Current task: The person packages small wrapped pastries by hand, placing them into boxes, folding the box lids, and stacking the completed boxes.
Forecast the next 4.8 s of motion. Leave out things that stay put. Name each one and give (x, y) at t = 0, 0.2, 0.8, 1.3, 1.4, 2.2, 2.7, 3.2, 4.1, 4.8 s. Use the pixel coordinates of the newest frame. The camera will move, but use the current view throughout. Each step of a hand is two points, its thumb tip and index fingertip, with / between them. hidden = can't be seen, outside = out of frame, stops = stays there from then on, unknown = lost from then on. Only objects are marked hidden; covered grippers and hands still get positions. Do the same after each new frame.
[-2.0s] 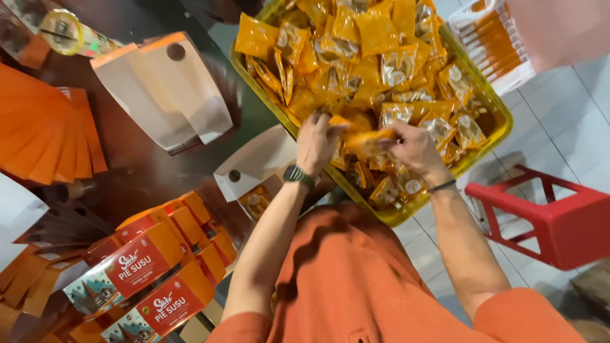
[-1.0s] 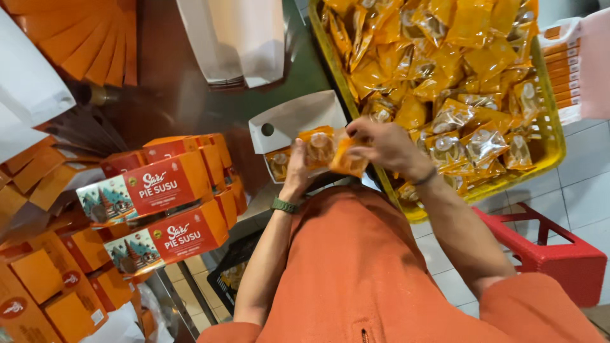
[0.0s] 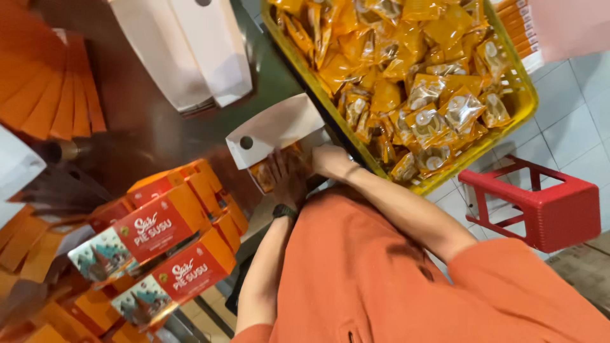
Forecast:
red and orange Pie Susu box: (278, 145) (278, 145) (278, 145) (278, 145) (278, 145) (278, 145) (278, 145) (273, 148) (287, 164) (279, 163)
bunch of orange wrapped pastries: hidden hidden hidden (380, 90) (390, 98) (323, 135) (307, 153) (304, 149) hidden hidden
left hand: (299, 173)/(290, 154) (315, 161)/(306, 145) (383, 110)/(392, 99) (375, 101)/(372, 90) (364, 109)/(364, 102) (294, 134)/(308, 120) (298, 161)/(298, 151) (276, 177)/(260, 163) (245, 178)/(239, 172) (294, 180)/(260, 154)
right hand: (312, 165)/(317, 164) (399, 111)/(408, 91) (434, 130)/(443, 123) (431, 87)/(423, 101) (413, 89)/(408, 101) (357, 119)/(368, 117) (303, 155)/(316, 148) (301, 154)/(301, 140) (307, 137)/(305, 130) (306, 168)/(289, 148)

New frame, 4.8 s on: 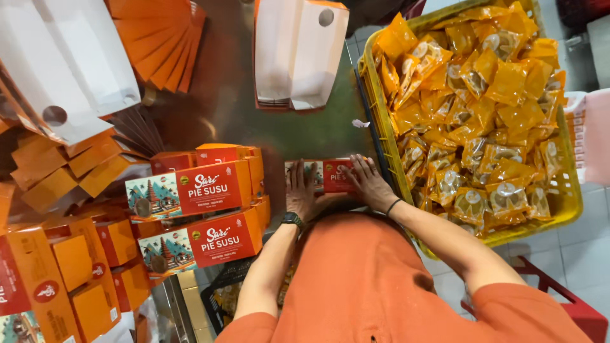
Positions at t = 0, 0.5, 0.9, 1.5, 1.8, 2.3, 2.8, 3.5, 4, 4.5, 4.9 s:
red and orange Pie Susu box: (327, 177) (328, 180) (302, 198) (151, 214) (150, 212) (155, 206) (153, 210) (153, 227) stops
red and orange Pie Susu box: (298, 52) (298, 52) (298, 52) (298, 52) (298, 52) (298, 52) (298, 52) (301, 138) (323, 162) stops
left hand: (335, 197)/(315, 163) (317, 171)/(312, 162) (299, 239)/(280, 201) (178, 233)/(118, 237) (174, 229)/(113, 233) (182, 223)/(119, 227) (172, 229)/(121, 232) (298, 191)/(278, 174) (324, 198)/(324, 192) (420, 107)/(411, 82) (411, 92)/(407, 96)
right hand: (346, 191)/(340, 167) (347, 202)/(338, 165) (345, 205)/(315, 169) (225, 210)/(202, 180) (226, 240)/(202, 218) (235, 247)/(199, 242) (275, 134)/(270, 123) (335, 103)/(333, 97) (398, 124)/(389, 112) (460, 109)/(472, 77) (494, 135)/(505, 130)

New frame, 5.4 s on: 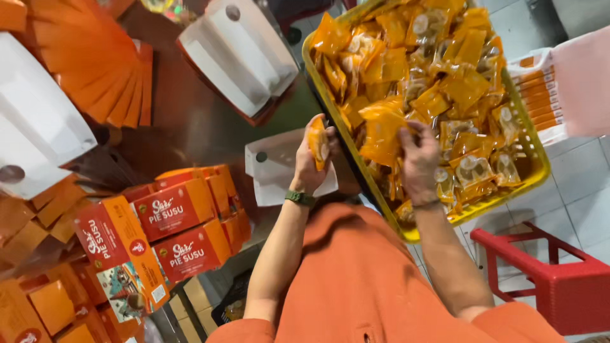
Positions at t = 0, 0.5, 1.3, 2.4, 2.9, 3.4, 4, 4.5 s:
red and orange Pie Susu box: (288, 166) (288, 166) (288, 166) (288, 166) (288, 166) (288, 166) (304, 165) (300, 169)
bunch of orange wrapped pastries: (318, 141) (304, 168) (288, 170) (291, 174) (296, 175) (271, 163) (307, 182) (282, 194)
left hand: (308, 129)/(319, 120) (259, 165)/(301, 141) (256, 177)/(264, 150) (244, 170)/(269, 157) (280, 166)/(273, 162) (249, 169)/(259, 163) (277, 208)/(272, 202) (283, 199)/(274, 183)
right hand: (402, 129)/(405, 124) (334, 146)/(338, 142) (293, 175)/(304, 167) (301, 165)/(305, 167) (278, 192)/(292, 174) (272, 176)/(279, 165) (308, 182)/(315, 172) (298, 190)/(302, 186)

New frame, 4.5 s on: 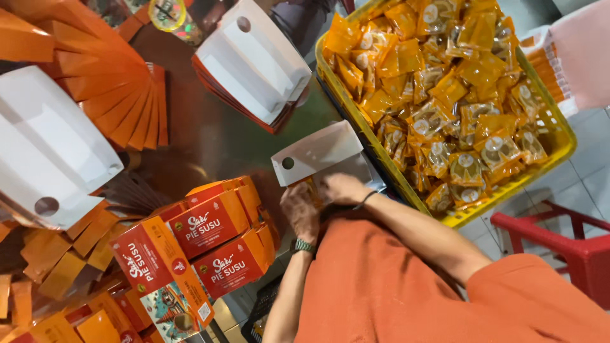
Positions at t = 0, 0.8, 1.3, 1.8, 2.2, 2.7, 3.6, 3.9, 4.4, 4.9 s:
bunch of orange wrapped pastries: hidden hidden (400, 112) (343, 145) (328, 164) (336, 158) (324, 186) stops
left hand: (309, 197)/(298, 183) (385, 109)/(380, 82) (374, 107)/(377, 98) (326, 140)/(338, 139) (327, 157)/(320, 160) (330, 184)/(327, 179) (338, 190)/(326, 172) (354, 141)/(347, 120) (368, 71)/(367, 57) (377, 83)/(372, 82)
right hand: (323, 186)/(325, 182) (420, 124)/(450, 111) (429, 106)/(435, 104) (390, 121)/(389, 116) (330, 183)/(330, 138) (339, 148)/(338, 151) (356, 152)/(352, 150) (419, 83)/(432, 55) (375, 49)/(384, 40) (414, 89)/(427, 93)

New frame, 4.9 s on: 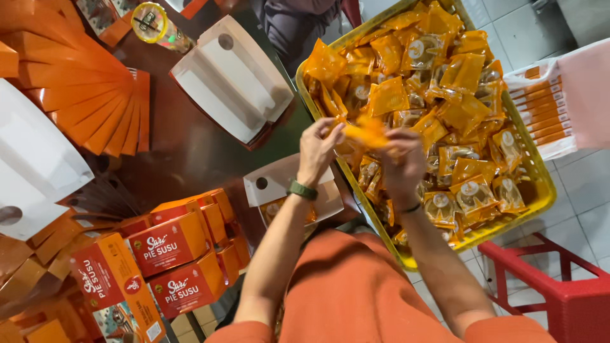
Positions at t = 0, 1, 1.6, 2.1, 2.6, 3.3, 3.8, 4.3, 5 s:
red and orange Pie Susu box: (292, 192) (292, 192) (295, 192) (296, 187) (299, 188) (299, 209) (301, 210) (170, 254) (166, 279)
bunch of orange wrapped pastries: (362, 135) (302, 190) (319, 208) (315, 202) (322, 198) hidden hidden hidden hidden
left hand: (344, 127)/(343, 123) (271, 187)/(282, 174) (270, 218)/(266, 208) (285, 222)/(268, 207) (240, 209)/(247, 201) (285, 231)/(261, 208) (284, 229)/(273, 205) (188, 296)/(131, 296) (179, 291)/(130, 284)
right hand: (376, 143)/(388, 148) (306, 199)/(327, 189) (315, 197)/(330, 197) (313, 208)/(306, 196) (332, 174)/(331, 172) (318, 225)/(307, 197) (317, 229)/(301, 192) (282, 176)/(274, 163) (229, 125)/(225, 121)

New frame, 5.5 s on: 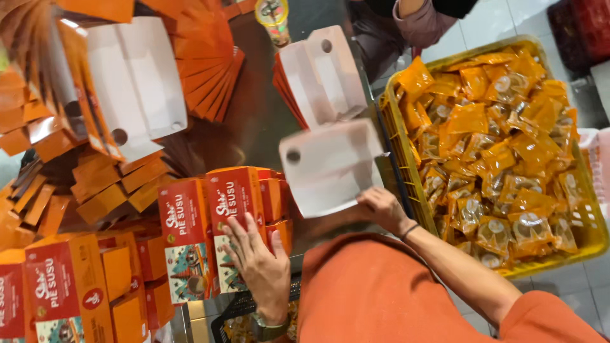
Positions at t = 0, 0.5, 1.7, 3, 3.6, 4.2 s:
red and orange Pie Susu box: (332, 167) (359, 185) (348, 187) stops
bunch of orange wrapped pastries: hidden hidden (483, 154) (356, 185) (375, 185) (341, 196)
orange wrapped pastry: hidden hidden hidden (451, 149) (380, 182) (341, 196)
left hand: (277, 231)/(246, 214) (368, 199)/(374, 192) (490, 153)/(469, 137) (329, 176)/(348, 172) (368, 180)/(368, 172) (315, 187)/(333, 185)
right hand: (359, 201)/(359, 200) (440, 168)/(440, 162) (461, 171)/(463, 162) (470, 147)/(472, 146) (388, 174)/(390, 165) (438, 149)/(442, 133)

